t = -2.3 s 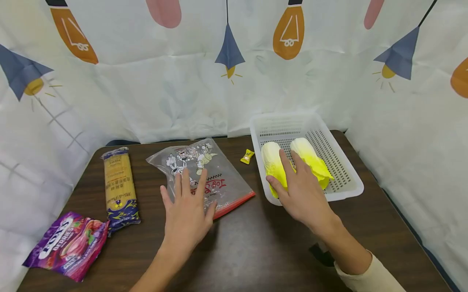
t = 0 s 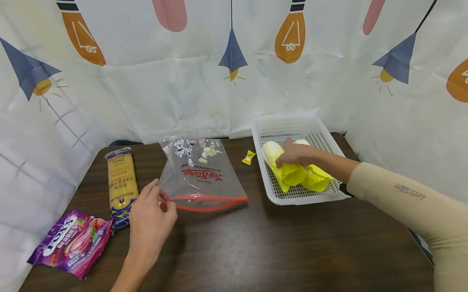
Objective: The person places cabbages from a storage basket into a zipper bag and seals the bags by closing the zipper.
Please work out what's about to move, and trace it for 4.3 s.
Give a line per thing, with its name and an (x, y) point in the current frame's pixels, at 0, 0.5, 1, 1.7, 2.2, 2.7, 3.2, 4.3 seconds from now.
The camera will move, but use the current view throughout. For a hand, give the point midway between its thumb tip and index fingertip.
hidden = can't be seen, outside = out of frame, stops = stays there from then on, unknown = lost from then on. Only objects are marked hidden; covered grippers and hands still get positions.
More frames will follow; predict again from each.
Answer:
clear zipper bag with red seal: (200, 174) (196, 173) (198, 169) (193, 163) (186, 161) (185, 159) (172, 154) (186, 160)
yellow and white napa cabbage: (283, 165) (286, 153) (289, 138) (278, 145) (258, 187) (247, 205) (243, 198) (230, 193)
left hand: (158, 204) (154, 183) (157, 179) (156, 165) (161, 162) (166, 165) (171, 171) (185, 174)
right hand: (276, 156) (280, 145) (284, 130) (279, 140) (257, 182) (244, 199) (239, 191) (228, 189)

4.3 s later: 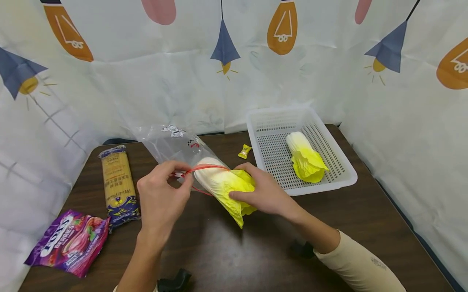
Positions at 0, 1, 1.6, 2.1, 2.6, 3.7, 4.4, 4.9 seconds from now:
yellow and white napa cabbage: (226, 187) (217, 175) (221, 180) (219, 180) (219, 182) (215, 184) stops
left hand: (180, 170) (193, 178) (191, 174) stops
right hand: (224, 184) (216, 183) (220, 184) (219, 186) (220, 192) (249, 143) (277, 134) (290, 143)

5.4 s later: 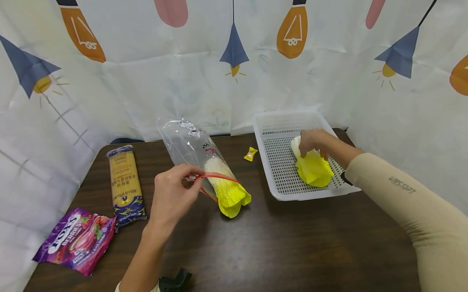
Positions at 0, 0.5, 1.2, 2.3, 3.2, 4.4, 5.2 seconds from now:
yellow and white napa cabbage: (312, 162) (310, 162) (309, 158) (282, 161) (258, 216) (229, 205) (223, 185)
right hand: (297, 146) (298, 147) (296, 145) (279, 144) (241, 203) (224, 200) (223, 192)

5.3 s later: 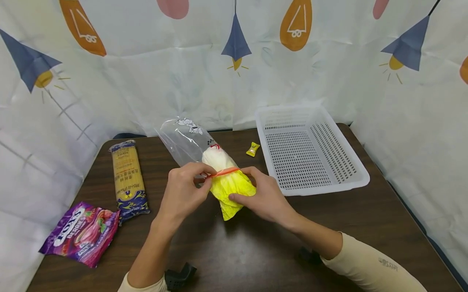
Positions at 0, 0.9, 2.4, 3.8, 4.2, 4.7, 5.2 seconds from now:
clear zipper bag with red seal: (195, 149) (195, 150) (201, 155) (209, 163) (211, 157) stops
yellow and white napa cabbage: hidden hidden (225, 210) (227, 154) (231, 154) (226, 165) (229, 166)
yellow and white napa cabbage: (227, 179) (223, 176) (222, 183) (189, 150) (199, 151) (197, 167) (199, 168)
left hand: (204, 177) (203, 175) (195, 153) (155, 146) (154, 140) (149, 135) (144, 139)
right hand: (227, 186) (229, 181) (228, 201) (246, 153) (248, 138) (248, 128) (254, 122)

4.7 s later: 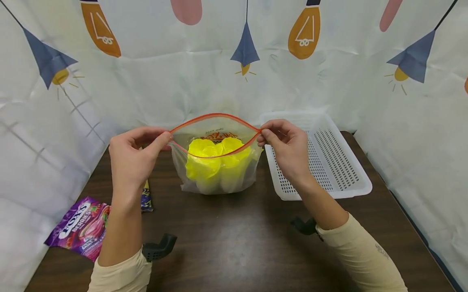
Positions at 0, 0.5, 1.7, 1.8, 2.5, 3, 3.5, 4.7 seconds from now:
clear zipper bag with red seal: (216, 157) (216, 158) (217, 157) (217, 157) (218, 156) (215, 158) (211, 159) (205, 125)
yellow and white napa cabbage: (234, 164) (236, 165) (236, 171) (236, 171) (237, 166) (234, 168) (233, 163) (224, 129)
yellow and white napa cabbage: (204, 165) (206, 167) (206, 167) (207, 167) (208, 168) (207, 167) (203, 167) (195, 131)
left hand: (160, 133) (155, 137) (153, 133) (153, 134) (158, 133) (154, 133) (143, 135) (141, 116)
right hand: (255, 130) (260, 125) (172, 131) (165, 132) (166, 133) (190, 130) (231, 122) (241, 98)

